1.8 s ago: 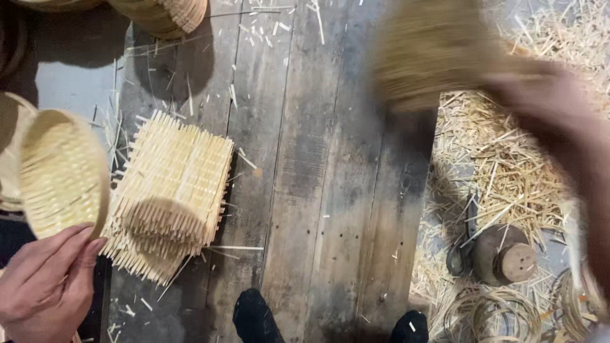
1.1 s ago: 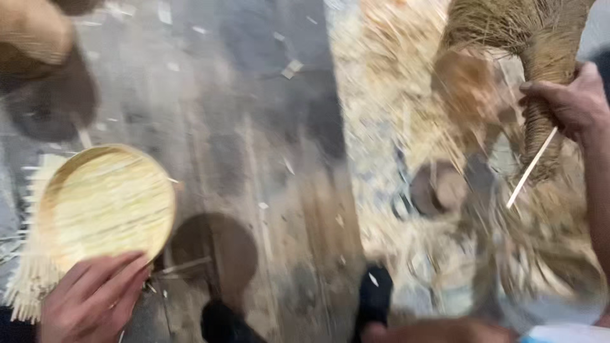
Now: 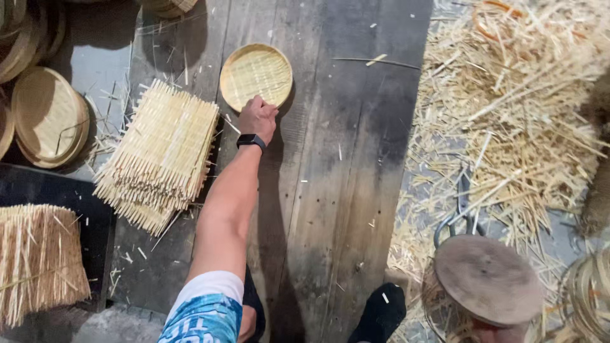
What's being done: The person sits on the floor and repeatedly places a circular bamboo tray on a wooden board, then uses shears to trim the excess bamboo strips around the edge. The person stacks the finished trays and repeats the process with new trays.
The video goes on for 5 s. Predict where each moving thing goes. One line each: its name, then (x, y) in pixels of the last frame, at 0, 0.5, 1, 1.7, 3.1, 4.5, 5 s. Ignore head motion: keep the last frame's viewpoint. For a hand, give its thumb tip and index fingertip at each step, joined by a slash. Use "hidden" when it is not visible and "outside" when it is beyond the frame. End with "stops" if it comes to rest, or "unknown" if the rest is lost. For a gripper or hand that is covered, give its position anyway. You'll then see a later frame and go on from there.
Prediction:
round woven bamboo tray: (256, 78) (264, 57) (258, 69) (367, 159) (309, 64) stops
round wooden mold with knob: (488, 281) (372, 208) (368, 231) stops
square woven bamboo mat: (164, 141) (164, 141) (164, 141) (164, 141) (164, 141) (153, 133) (63, 108)
left hand: (277, 110)/(277, 110) (222, 144)/(191, 118) (255, 101)/(257, 96) (316, 164)/(326, 157) (248, 102)/(247, 106) (186, 167)/(179, 168) (82, 147)/(84, 148)
right hand: (488, 277)/(489, 270) (387, 226)/(384, 217) (424, 241)/(419, 238) (365, 177)/(376, 165) (418, 261)/(420, 253) (359, 248)/(357, 248) (377, 241)/(375, 240)

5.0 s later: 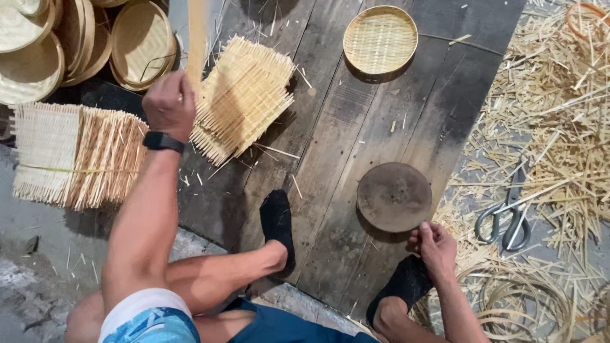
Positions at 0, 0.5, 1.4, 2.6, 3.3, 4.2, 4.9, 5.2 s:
square woven bamboo mat: (196, 43) (408, 199) (405, 191) stops
thin bamboo hoop: hidden hidden hidden (592, 327) (484, 285) (452, 150) (409, 181) (398, 195)
left hand: (191, 84)/(191, 86) (354, 234)/(364, 217) (352, 177)/(352, 168) (348, 151)/(340, 135) (487, 207)/(486, 232) (388, 143)/(408, 136) (378, 139)/(375, 149) (366, 176)/(366, 169)
right hand: (424, 225)/(420, 226) (431, 215)/(433, 213) (422, 208)/(434, 207) outside (505, 240)/(516, 226) (538, 174)/(501, 177) (461, 194)/(459, 196) (436, 202)/(442, 198)

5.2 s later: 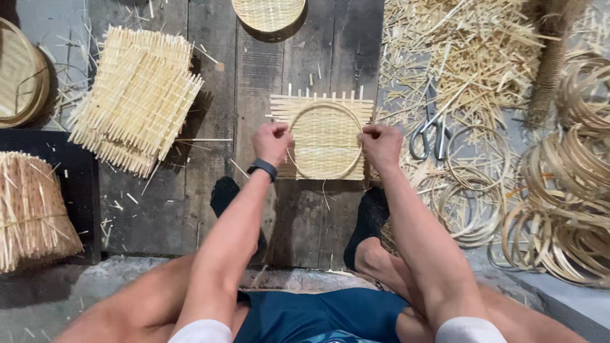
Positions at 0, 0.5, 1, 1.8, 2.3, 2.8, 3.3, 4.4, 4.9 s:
square woven bamboo mat: (322, 136) (322, 136) (322, 136) (332, 136) (334, 141) (330, 147) (345, 128) (338, 150) (341, 149)
thin bamboo hoop: (325, 140) (320, 137) (325, 139) (330, 145) (330, 151) (329, 152) (341, 131) (334, 154) (336, 152)
large metal shears: (431, 124) (431, 124) (431, 124) (431, 124) (431, 124) (431, 124) (431, 124) (399, 168) (390, 151)
left hand: (290, 132)/(287, 126) (286, 130)/(282, 127) (290, 132)/(285, 129) (322, 111)/(323, 106) (323, 113)/(322, 112) (324, 111)/(317, 118) (325, 139)/(331, 121) (348, 171)/(342, 129) (350, 170)/(335, 129)
right hand: (360, 134)/(365, 129) (358, 133)/(362, 128) (361, 136)/(367, 131) (306, 187)/(306, 144) (310, 179)/(307, 147) (339, 113)/(343, 122) (458, 119)/(465, 126) (394, 179)/(411, 172) (389, 157)/(404, 148)

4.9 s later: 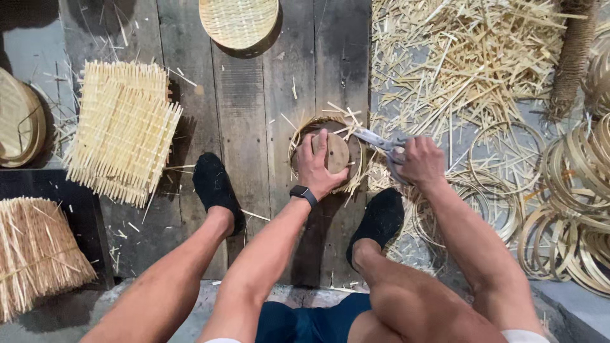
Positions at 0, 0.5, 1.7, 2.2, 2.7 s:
large metal shears: (389, 149) (374, 138) (370, 133) (371, 135) (377, 140)
left hand: (345, 171)/(325, 130) (335, 181)/(344, 136) (342, 170)/(326, 129) (327, 179)/(332, 134) (330, 176)/(331, 134)
right hand: (390, 154)/(407, 143) (384, 145)/(404, 134) (380, 143)/(400, 130) (386, 139)/(401, 134) (393, 140)/(405, 140)

